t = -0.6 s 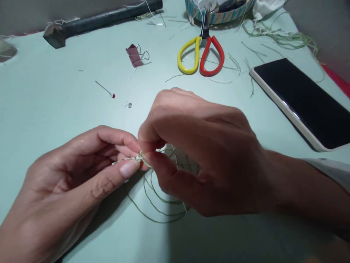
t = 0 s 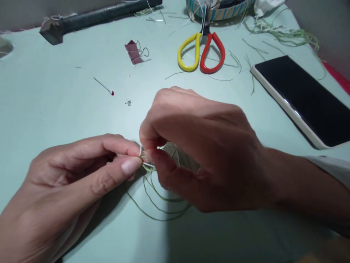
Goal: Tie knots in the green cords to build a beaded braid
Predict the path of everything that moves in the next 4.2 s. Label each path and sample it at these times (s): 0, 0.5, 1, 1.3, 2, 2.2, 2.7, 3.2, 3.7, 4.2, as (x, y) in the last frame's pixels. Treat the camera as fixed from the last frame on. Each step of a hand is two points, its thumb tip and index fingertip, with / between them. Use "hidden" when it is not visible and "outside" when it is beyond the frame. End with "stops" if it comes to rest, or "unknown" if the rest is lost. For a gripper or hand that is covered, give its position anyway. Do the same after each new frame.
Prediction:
green and white cord braid: (143, 159) (145, 161) (130, 152) stops
right hand: (158, 145)/(153, 160) (152, 138)/(157, 154) (157, 153)/(144, 162) (151, 147)/(149, 158) (153, 141)/(150, 158) (154, 148)/(152, 167) (163, 167)/(168, 187) (164, 159)/(175, 194) (160, 149)/(157, 168) (146, 148)/(149, 157)

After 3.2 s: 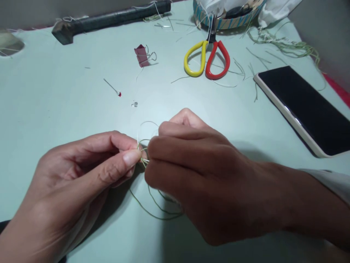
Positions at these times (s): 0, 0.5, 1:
left hand: (140, 157)/(140, 157) (129, 155)/(133, 165) (127, 150)/(132, 157)
right hand: (171, 162)/(181, 196) (168, 152)/(164, 170) (153, 150)/(155, 159)

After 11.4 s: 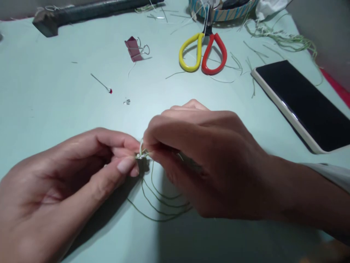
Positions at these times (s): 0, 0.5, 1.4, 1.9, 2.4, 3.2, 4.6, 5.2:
green and white cord braid: (140, 156) (139, 163) (134, 164) (136, 164) hidden (129, 156) (128, 157) (132, 154)
right hand: (168, 155)/(161, 169) (166, 158)/(162, 178) (173, 114)/(181, 129) (162, 146)/(147, 162) unknown

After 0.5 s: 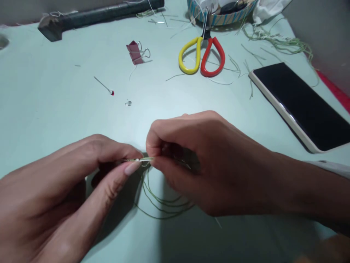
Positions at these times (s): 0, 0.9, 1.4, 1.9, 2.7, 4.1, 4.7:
green and white cord braid: (140, 161) (136, 162) (138, 162) (133, 162) (131, 154) (130, 155) (134, 152)
right hand: (166, 157)/(163, 175) (173, 115)/(180, 129) (162, 145)/(148, 160) unknown

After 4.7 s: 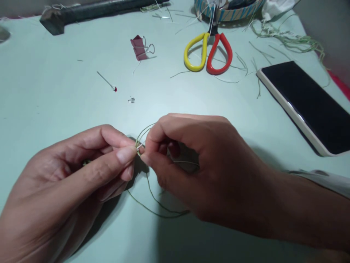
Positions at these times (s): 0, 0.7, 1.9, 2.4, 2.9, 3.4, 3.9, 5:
green and white cord braid: (137, 149) (137, 149) (132, 153) (140, 152) (143, 152) (143, 155) (144, 156) (144, 165)
left hand: (138, 153)/(132, 164) (115, 137)/(118, 135) (133, 156)/(110, 175) (117, 149)/(120, 145) (135, 154)/(133, 154) (146, 156)/(136, 158) (140, 163)/(135, 157) (139, 171)/(134, 175)
right hand: (152, 148)/(149, 167) (156, 158)/(147, 173) (149, 153)/(168, 185) (151, 149)/(173, 175) (155, 163)/(154, 174) (154, 164)/(150, 167) (152, 167)/(156, 171) unknown

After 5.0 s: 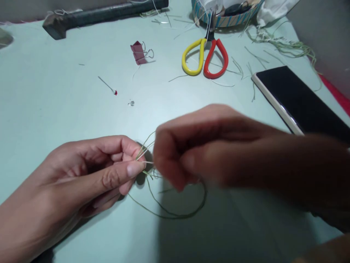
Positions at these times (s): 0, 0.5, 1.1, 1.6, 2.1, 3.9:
green and white cord braid: (144, 165) (136, 174) (143, 169) (142, 168) (141, 164) (141, 164)
left hand: (139, 171)/(135, 175) (141, 168)/(134, 182) (139, 173)/(136, 180) (147, 180)/(140, 180) (142, 176)/(140, 167) (130, 169)/(125, 175)

